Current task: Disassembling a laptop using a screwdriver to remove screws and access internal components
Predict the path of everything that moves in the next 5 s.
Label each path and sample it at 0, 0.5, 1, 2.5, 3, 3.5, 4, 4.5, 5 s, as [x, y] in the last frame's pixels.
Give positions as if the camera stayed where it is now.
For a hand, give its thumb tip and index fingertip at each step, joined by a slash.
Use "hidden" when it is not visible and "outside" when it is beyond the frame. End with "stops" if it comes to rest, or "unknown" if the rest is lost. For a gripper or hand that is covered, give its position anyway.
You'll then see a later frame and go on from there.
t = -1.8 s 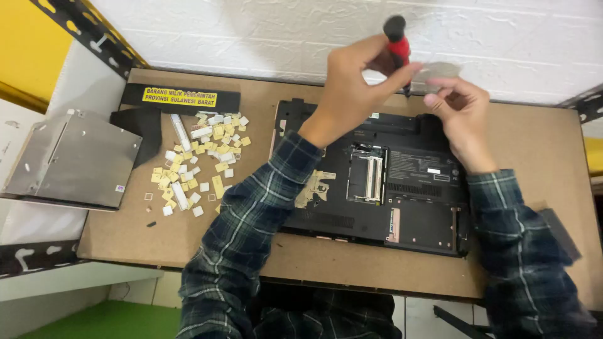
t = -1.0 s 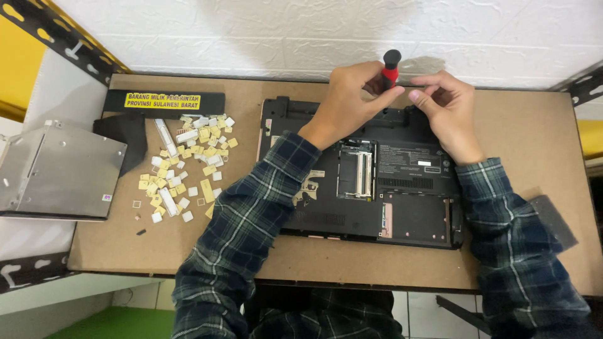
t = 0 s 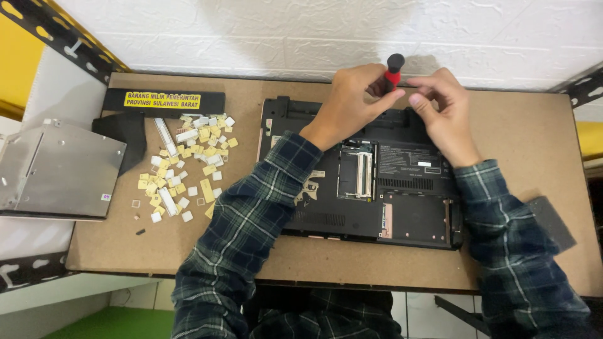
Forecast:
red and black screwdriver: [392, 79] [397, 86] [393, 82] [391, 79] [384, 75] [370, 67] stops
left hand: [404, 93]/[391, 90] [405, 97]/[393, 88] [402, 94]/[391, 87] [401, 93]/[389, 86] [395, 85]/[385, 84] [382, 77]/[370, 79] [381, 77]/[371, 79] [380, 77]/[368, 80] [380, 79]/[366, 83]
right hand: [408, 93]/[406, 82] [385, 111]/[382, 78] [384, 119]/[390, 114] [384, 120]/[392, 117] [381, 118]/[381, 116] [392, 109]/[383, 115] [389, 116]/[382, 118] [390, 110]/[384, 117] [382, 115]/[379, 118]

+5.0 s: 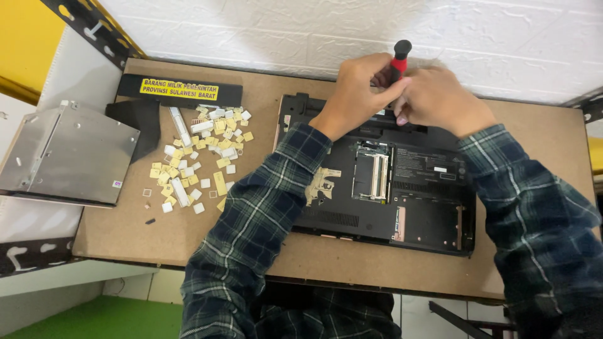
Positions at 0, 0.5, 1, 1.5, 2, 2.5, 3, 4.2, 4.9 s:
red and black screwdriver: [398, 68] [396, 69] [389, 57] [424, 92] [419, 99] [419, 79] [424, 85] [443, 62] [436, 61]
left hand: [410, 81]/[394, 84] [408, 81]/[395, 83] [407, 67]/[400, 67] [433, 108]/[421, 104] [423, 115]/[411, 116] [432, 94]/[432, 96] [439, 102]/[435, 106] [463, 80]/[461, 66] [456, 79]/[454, 65]
right hand: [400, 118]/[397, 121] [399, 121]/[401, 121] [414, 104]/[418, 107] [419, 114]/[428, 109] [416, 114]/[426, 112] [431, 107]/[438, 89] [437, 104]/[444, 97] [422, 114]/[428, 118] [422, 113]/[426, 119]

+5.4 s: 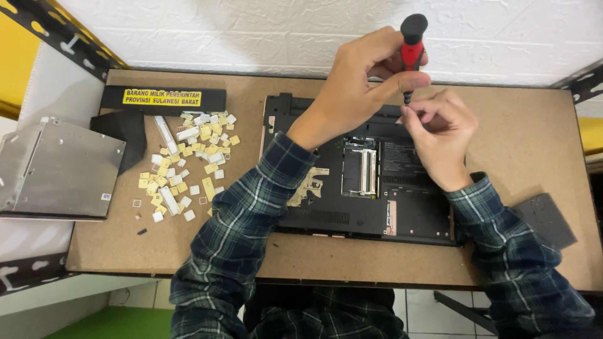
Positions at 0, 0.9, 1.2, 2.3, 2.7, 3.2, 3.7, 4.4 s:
red and black screwdriver: [411, 60] [398, 54] [393, 60] [397, 76] stops
left hand: [427, 76]/[420, 67] [415, 67]/[408, 62] [411, 75]/[400, 72] [412, 86]/[404, 83] [412, 88]/[404, 83] [414, 89]/[400, 87] [412, 89]/[400, 86] [412, 90]/[394, 89]
right hand: [403, 105]/[409, 116] [412, 106]/[415, 84] [423, 95]/[421, 83] [419, 96]/[418, 86] [419, 97]/[418, 87] [418, 96]/[418, 87] [394, 113]/[395, 104] [390, 116]/[391, 109]

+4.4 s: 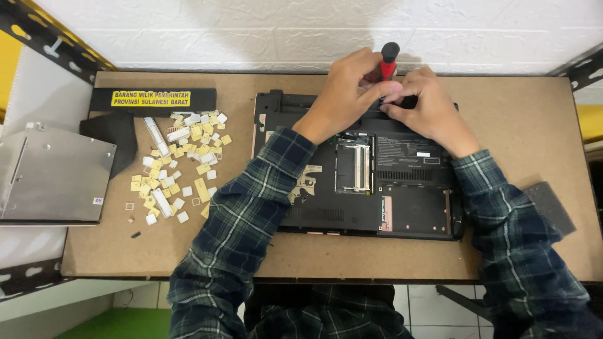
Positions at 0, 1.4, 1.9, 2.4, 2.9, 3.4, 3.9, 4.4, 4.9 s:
red and black screwdriver: [387, 72] [384, 69] [380, 58] [297, 19] [285, 128] [297, 139] [314, 157] [317, 161] [320, 164]
left hand: [401, 83]/[384, 82] [398, 80]/[384, 80] [396, 71]/[390, 64] [252, 14]/[275, 7] [299, 132]/[302, 122] [315, 145]/[315, 135] [334, 166]/[332, 150] [337, 169]/[335, 155] [342, 174]/[339, 159]
right hand: [383, 110]/[383, 103] [382, 111]/[383, 105] [382, 109]/[385, 106] [455, 105]/[452, 104] [365, 160]/[371, 165] [359, 167]/[365, 170] stops

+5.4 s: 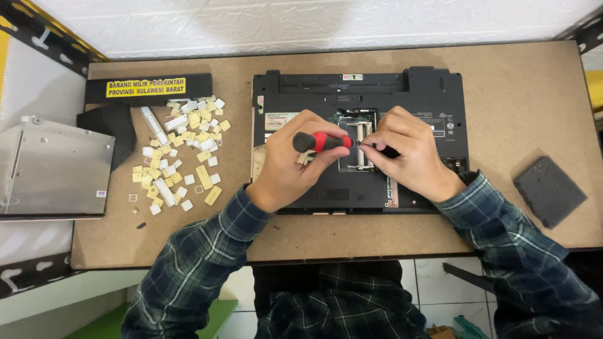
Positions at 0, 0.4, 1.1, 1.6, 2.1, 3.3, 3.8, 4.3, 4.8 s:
red and black screwdriver: [326, 142] [318, 135] [294, 106] [263, 85] [227, 67] [167, 49] [170, 53] [178, 58] [184, 61]
left hand: [348, 149]/[345, 135] [341, 141]/[337, 127] [318, 112]/[310, 102] [263, 78]/[272, 80] [226, 65]/[234, 64] [170, 43]/[179, 47] [174, 45]/[185, 50] [184, 52]/[192, 55] [190, 57]/[198, 59]
right hand: [361, 140]/[365, 146] [360, 140]/[363, 139] [370, 131]/[368, 126] [405, 84]/[400, 76] [400, 83]/[402, 78] [399, 85]/[400, 77] [395, 91]/[393, 86] [326, 218]/[313, 189] [323, 211]/[310, 181]

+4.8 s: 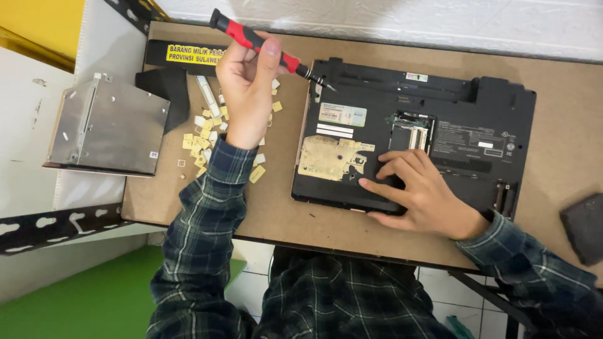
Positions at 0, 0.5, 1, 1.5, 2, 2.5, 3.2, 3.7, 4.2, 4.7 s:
red and black screwdriver: [266, 47] [293, 183] [300, 190] [308, 196] [311, 197] [306, 193] [321, 204] [332, 213] stops
left hand: [274, 45]/[278, 46] [310, 183]/[309, 176] [315, 189]/[313, 184] [328, 196]/[323, 192] [332, 196]/[325, 194] [327, 192]/[319, 188] [342, 201]/[334, 200] [349, 208]/[342, 205] stops

